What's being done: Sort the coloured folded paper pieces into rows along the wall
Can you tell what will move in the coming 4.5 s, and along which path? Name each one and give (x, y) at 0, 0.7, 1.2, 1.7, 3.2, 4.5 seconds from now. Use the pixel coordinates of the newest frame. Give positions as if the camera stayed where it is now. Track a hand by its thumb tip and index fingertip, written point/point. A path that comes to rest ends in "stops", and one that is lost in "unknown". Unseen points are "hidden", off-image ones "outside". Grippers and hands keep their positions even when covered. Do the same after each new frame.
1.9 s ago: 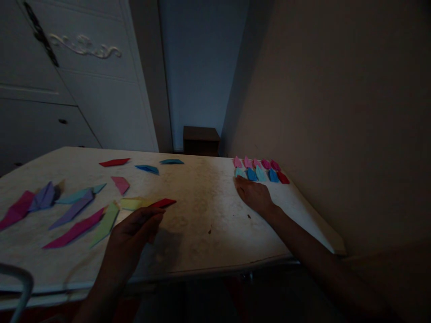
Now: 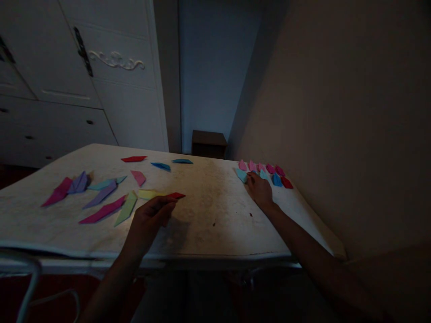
left hand: (175, 204)/(175, 204) (175, 205)/(174, 203) (176, 203)/(176, 202) (176, 203)/(174, 202) (173, 207)/(175, 207) (85, 226)/(93, 220)
right hand: (249, 177)/(247, 175) (242, 184)/(240, 183) (240, 184)/(244, 183) (242, 185)/(245, 182) (224, 203)/(229, 211) (223, 207)/(230, 214)

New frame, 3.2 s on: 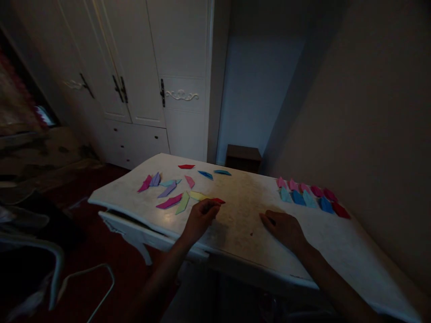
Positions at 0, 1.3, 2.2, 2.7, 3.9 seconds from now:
long magenta paper boat: (170, 202) (173, 203) (169, 206) (166, 208) (196, 218)
left hand: (220, 207)/(220, 208) (164, 208)/(167, 205) (170, 214)/(170, 208) (161, 218)/(164, 207) (188, 219)/(188, 215)

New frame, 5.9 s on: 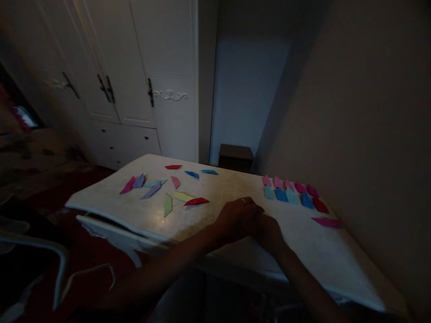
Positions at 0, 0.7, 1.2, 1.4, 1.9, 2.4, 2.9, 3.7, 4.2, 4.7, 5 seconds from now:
short lavender paper boat: (139, 181) (139, 181) (139, 185) (149, 182) (176, 175) (241, 178) (253, 186) (260, 183) stops
left hand: (259, 216)/(263, 215) (178, 213)/(184, 212) (179, 214)/(184, 216) (179, 213)/(182, 217) (179, 212)/(184, 211) (177, 206)/(181, 208) (179, 207)/(179, 208) (181, 209)/(181, 209) (182, 209)/(182, 209) (179, 211)/(183, 211) (168, 206)/(172, 205)
right hand: (246, 218)/(249, 225) (167, 187)/(172, 189) (137, 188)/(140, 186) (141, 185)/(147, 186) (175, 168)/(178, 175) (242, 182)/(240, 181) (254, 193)/(252, 190) (243, 191)/(251, 189) (242, 194)/(247, 187) (232, 207)/(237, 216) (229, 216)/(235, 226)

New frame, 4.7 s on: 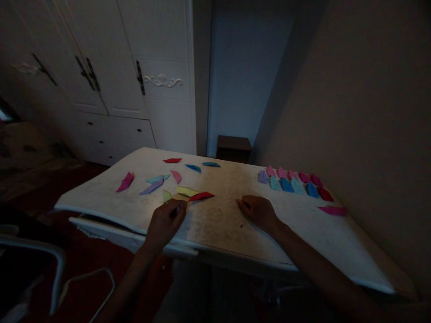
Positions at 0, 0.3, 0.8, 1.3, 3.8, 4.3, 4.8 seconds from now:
light green paper boat: (166, 196) (166, 196) (166, 196) (188, 192) (307, 203) (308, 203) (301, 201)
left hand: (184, 207)/(187, 207) (172, 202)/(175, 201) (167, 203)/(164, 199) (188, 197)/(183, 194) (308, 208)/(302, 199) (305, 202)/(302, 196) (268, 205)/(268, 206)
right hand: (238, 200)/(243, 208) (236, 209)/(242, 218) stops

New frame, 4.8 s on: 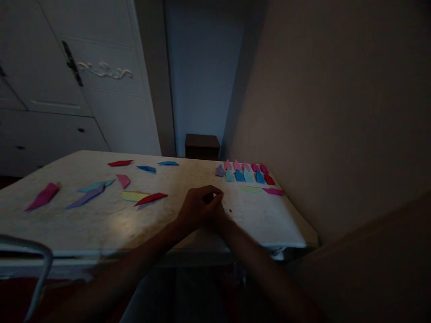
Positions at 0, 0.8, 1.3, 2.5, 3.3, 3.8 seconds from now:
yellow paper boat: (134, 196) (134, 196) (125, 192) (223, 186) stops
left hand: (211, 198)/(213, 199) (158, 231)/(157, 235) (159, 227)/(159, 231) (163, 214)/(163, 221) (164, 214)/(164, 221) (143, 209)/(143, 204)
right hand: (191, 208)/(189, 205) (148, 200)/(149, 191) (131, 195)/(132, 189) (224, 193)/(225, 187) (222, 195)/(224, 187) (208, 215)/(217, 224)

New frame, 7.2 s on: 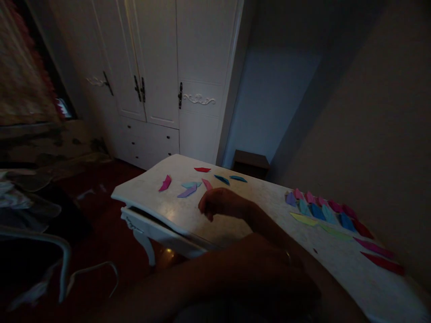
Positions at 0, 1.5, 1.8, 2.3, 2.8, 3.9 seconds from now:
red paper boat: (203, 170) (252, 187) (303, 221) (341, 239) (343, 240) (347, 242)
left hand: (290, 279)/(292, 281) (217, 209)/(218, 210) (230, 212)/(227, 212) (274, 233)/(272, 234) (275, 232)/(272, 235) (217, 205)/(217, 207)
right hand: (204, 196)/(203, 210) (259, 193)/(253, 183) (314, 231)/(303, 217) (352, 258)/(335, 240) (349, 253)/(338, 240) (282, 239)/(283, 251)

